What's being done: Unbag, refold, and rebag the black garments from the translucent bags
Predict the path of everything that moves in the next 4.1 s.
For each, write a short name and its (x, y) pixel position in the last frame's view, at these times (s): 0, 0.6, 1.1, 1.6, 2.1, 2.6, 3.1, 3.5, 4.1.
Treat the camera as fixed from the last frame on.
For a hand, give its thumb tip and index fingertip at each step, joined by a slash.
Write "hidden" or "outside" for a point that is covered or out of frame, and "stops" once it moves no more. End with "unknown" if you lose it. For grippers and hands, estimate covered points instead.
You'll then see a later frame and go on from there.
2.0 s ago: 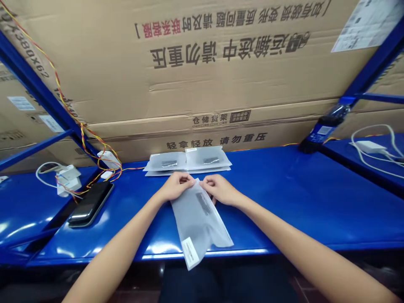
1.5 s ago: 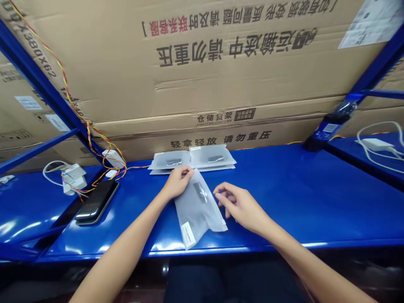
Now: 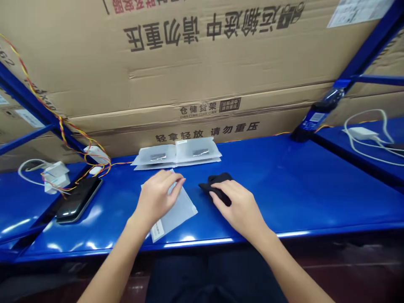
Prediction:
translucent plastic bag: (175, 210) (141, 194) stops
black garment: (218, 188) (254, 182) (231, 193) (234, 190) (221, 191) (228, 206) (223, 214) (222, 216) (217, 206)
left hand: (181, 179)/(182, 181) (237, 183)/(232, 174) (195, 198)/(192, 177) (211, 202)/(208, 190) (192, 186)/(191, 178) (195, 236)/(201, 236) (203, 177)/(207, 176) (204, 174)/(199, 176) (203, 169)/(196, 169)
right hand: (212, 192)/(207, 190) (271, 171)/(272, 170) (265, 179)/(265, 176) (264, 181)/(268, 172) (249, 173)/(253, 173) (300, 214)/(294, 217) (259, 172)/(249, 170) (239, 170)/(240, 169) (240, 164)/(243, 166)

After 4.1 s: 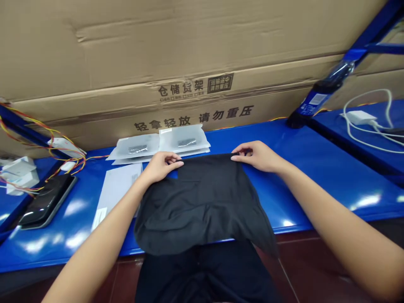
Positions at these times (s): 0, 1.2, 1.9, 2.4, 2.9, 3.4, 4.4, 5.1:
translucent plastic bag: (117, 191) (117, 191) (117, 191) (117, 191) (117, 191) (117, 191) (148, 196) (161, 199)
black garment: (203, 204) (205, 212) (207, 189) (221, 187) (204, 193) (188, 199) (224, 210) (180, 235)
left hand: (188, 164)/(181, 163) (157, 258)/(173, 255) (168, 182)/(174, 175) (190, 224)/(197, 208) (178, 236)/(188, 223) (178, 239)/(188, 229) (141, 225)/(159, 207) (156, 232)/(188, 198)
right hand: (229, 158)/(232, 158) (281, 242)/(260, 232) (241, 175)/(245, 175) (249, 155)/(253, 150) (232, 182)/(243, 183) (198, 197)/(193, 197) (227, 215)/(216, 192) (176, 216)/(166, 210)

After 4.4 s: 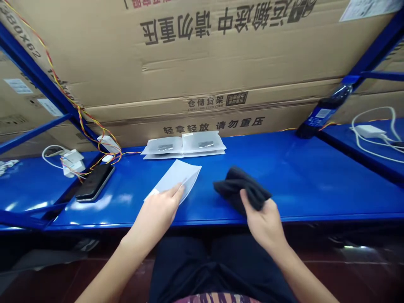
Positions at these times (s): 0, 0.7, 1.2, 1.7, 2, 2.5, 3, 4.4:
translucent plastic bag: (177, 180) (191, 179) (190, 176) (187, 175) (192, 176) (200, 180) (208, 188) (248, 126)
black garment: (241, 190) (204, 209) (199, 195) hidden hidden hidden hidden hidden
left hand: (172, 200)/(185, 190) (185, 205)/(213, 178) (186, 193)/(204, 176) (193, 192)/(211, 178) (191, 194)/(212, 182) (195, 204)/(208, 188) (199, 219)/(207, 219) (190, 194)/(192, 192)
right hand: (243, 194)/(234, 176) (201, 194)/(193, 190) (200, 189)/(190, 181) (182, 187)/(181, 176) (197, 179)/(195, 181) (207, 188)/(202, 188) (207, 220)/(202, 213) (257, 132)/(241, 122)

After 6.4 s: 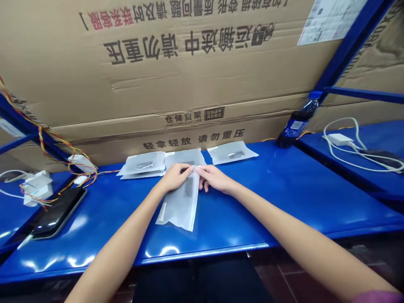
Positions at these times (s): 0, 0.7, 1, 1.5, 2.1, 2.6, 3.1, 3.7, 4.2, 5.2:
translucent plastic bag: (181, 200) (182, 196) (181, 194) (184, 196) (187, 215) (132, 227) (106, 235) stops
black garment: hidden hidden hidden hidden (201, 194) (182, 202) (173, 203) (201, 200) (199, 198) (208, 217)
left hand: (195, 166)/(192, 176) (180, 162)/(172, 171) (178, 161)/(173, 170) (180, 162)/(175, 171) (184, 173)/(183, 183) (134, 186)/(134, 188) (162, 206)/(166, 196) (181, 211)/(182, 200) (164, 211)/(165, 200) (178, 217)/(180, 214)
right hand: (191, 168)/(194, 178) (194, 208)/(207, 218) (199, 212)/(213, 225) (196, 182)/(201, 187) (183, 203)/(188, 198) (192, 199)/(198, 192) (166, 213)/(167, 193) (223, 180)/(223, 172) (229, 182)/(230, 172) (254, 208)/(248, 203)

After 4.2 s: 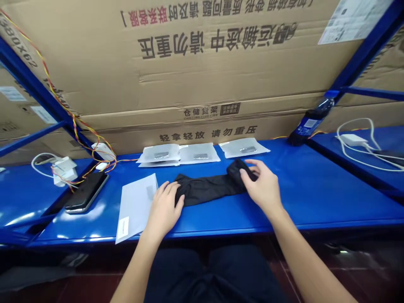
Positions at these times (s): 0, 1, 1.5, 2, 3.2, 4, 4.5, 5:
black garment: (213, 185) (224, 201) (217, 209) (215, 203) (217, 206) (217, 195) (213, 197) (212, 199)
left hand: (181, 195)/(180, 186) (197, 198)/(198, 196) (200, 171)/(198, 176) (200, 168)/(197, 169) (189, 244)/(198, 236) (205, 203)/(210, 199) (213, 220)/(218, 213) (197, 223)/(203, 216)
right hand: (242, 172)/(243, 164) (268, 194)/(260, 190) (248, 167)/(242, 168) (234, 163)/(236, 164) (281, 236)/(264, 221) (252, 184)/(255, 184) (233, 180)/(233, 171) (237, 199)/(249, 205)

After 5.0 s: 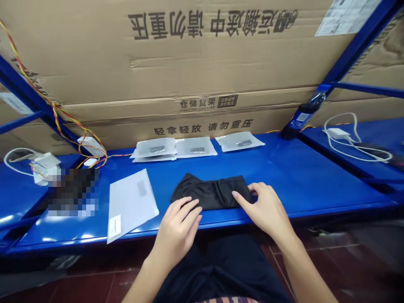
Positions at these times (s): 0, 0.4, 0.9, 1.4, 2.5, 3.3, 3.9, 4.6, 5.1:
translucent plastic bag: (131, 204) (131, 204) (127, 202) (168, 192) (186, 182) (204, 196) (201, 195) (239, 138) (240, 137)
black garment: (211, 192) (209, 191) (207, 197) (256, 196) hidden hidden hidden hidden hidden
left hand: (197, 216)/(204, 209) (190, 218)/(197, 213) (146, 193)/(147, 192) (163, 212)/(180, 197) (183, 208)/(212, 185) (188, 227)/(196, 228) (177, 219)/(183, 226) (182, 202)/(184, 200) (181, 200)/(184, 200)
right hand: (236, 191)/(247, 196) (212, 193)/(213, 190) (199, 220)/(202, 186) (252, 196)/(253, 176) (187, 195)/(173, 185) (201, 236)/(194, 228) (232, 190)/(225, 185) (235, 148)/(228, 135) (202, 146)/(202, 151)

